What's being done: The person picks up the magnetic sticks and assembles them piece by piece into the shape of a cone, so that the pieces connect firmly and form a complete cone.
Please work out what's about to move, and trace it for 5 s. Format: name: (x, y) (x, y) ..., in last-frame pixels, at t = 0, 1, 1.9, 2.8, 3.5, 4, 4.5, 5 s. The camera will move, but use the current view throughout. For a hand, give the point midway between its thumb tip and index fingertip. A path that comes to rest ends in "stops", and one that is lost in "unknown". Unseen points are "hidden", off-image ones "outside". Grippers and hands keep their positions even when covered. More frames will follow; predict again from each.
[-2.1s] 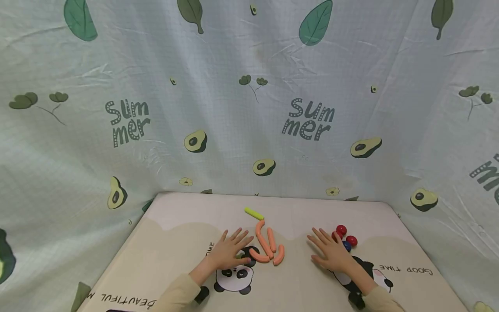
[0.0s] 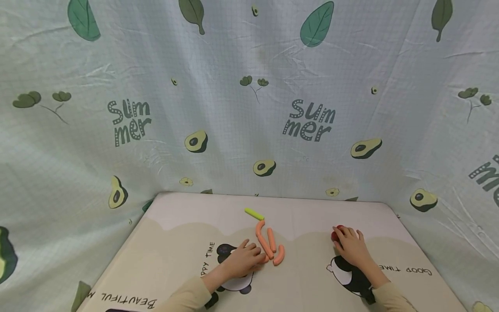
short curved peach magnetic stick: (264, 259) (264, 263) (268, 263) (268, 264) (270, 264) (272, 265) stops
red magnetic ball: (335, 237) (335, 237) (334, 239) (333, 239) (326, 245) (318, 250) (312, 252) (306, 253)
left hand: (260, 262) (261, 264) (264, 263) (265, 262) (265, 265) (268, 265) (271, 264) (272, 263)
right hand: (331, 235) (331, 235) (331, 237) (329, 238) (319, 245) (312, 249) (306, 252) (300, 254)

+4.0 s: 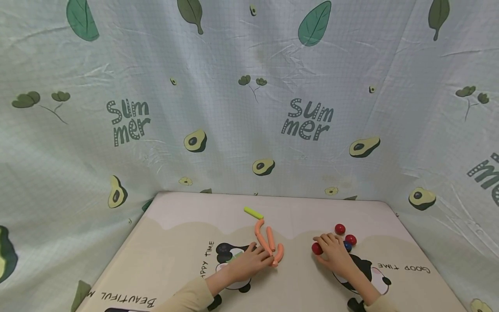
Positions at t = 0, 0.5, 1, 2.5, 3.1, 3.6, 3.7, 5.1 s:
red magnetic ball: (317, 249) (311, 251) (305, 252) (290, 258) (286, 261) (282, 265) (281, 266) (273, 276)
right hand: (311, 248) (305, 251) (299, 253) (284, 259) (281, 262) (280, 266) (279, 267) (273, 272)

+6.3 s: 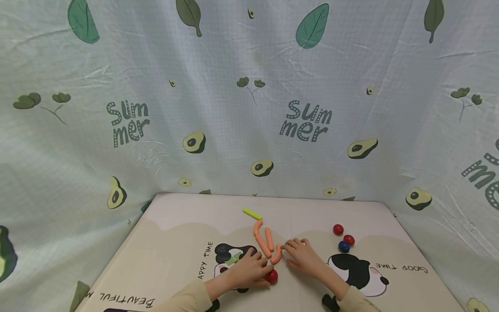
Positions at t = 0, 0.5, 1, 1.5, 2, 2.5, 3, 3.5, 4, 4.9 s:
red magnetic ball: (272, 276) (273, 277) (273, 277) (273, 277) (273, 276) (272, 276) (270, 276) (268, 276) (264, 275) (260, 271)
left hand: (268, 278) (270, 278) (270, 277) (270, 278) (271, 277) (269, 277) (268, 277) (265, 277) (261, 274) (258, 271)
right hand: (280, 255) (277, 251) (276, 254) (276, 256) (275, 257) (277, 260) (277, 261) (278, 262) (276, 264) (272, 265)

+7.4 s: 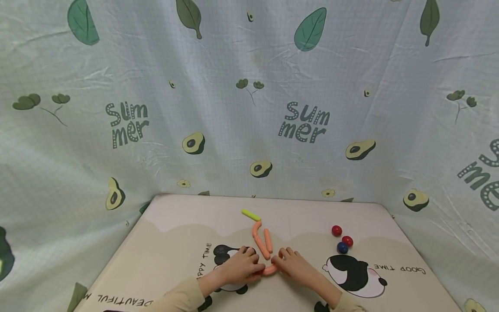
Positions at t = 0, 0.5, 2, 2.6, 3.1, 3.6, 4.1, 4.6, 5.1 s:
right hand: (272, 265) (272, 266) (293, 252) (311, 239) (325, 233) (328, 230) stops

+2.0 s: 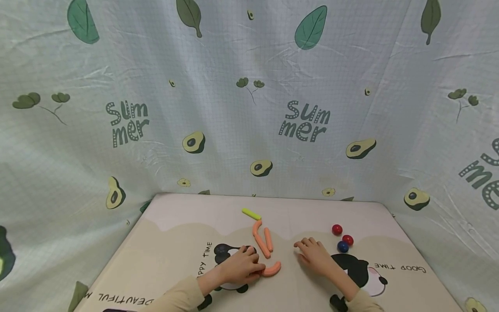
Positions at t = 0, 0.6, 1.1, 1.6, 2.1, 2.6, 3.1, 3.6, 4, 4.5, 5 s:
red magnetic ball: (337, 229) (337, 229) (337, 229) (337, 229) (337, 228) (335, 230) (335, 230) (335, 229) (333, 229) (330, 231) (323, 235)
right hand: (293, 251) (311, 238) (325, 232) (329, 229) (327, 228) (330, 230) (329, 231) (329, 229) (328, 227) (322, 230) (315, 235)

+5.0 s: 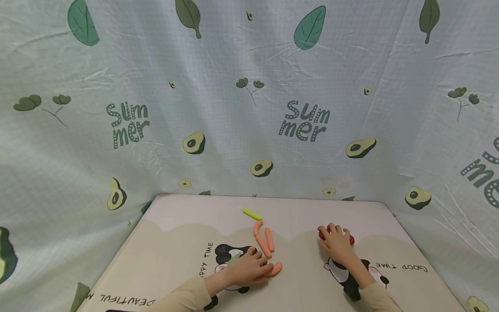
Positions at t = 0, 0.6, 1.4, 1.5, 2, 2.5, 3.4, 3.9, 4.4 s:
red magnetic ball: (324, 234) (314, 239) (303, 248) (302, 249) (296, 251) (290, 254) (284, 259) (283, 260) (281, 262)
right hand: (316, 234) (307, 239) (298, 248) (297, 249) (291, 252) (284, 255) (278, 260) (277, 262) (274, 263)

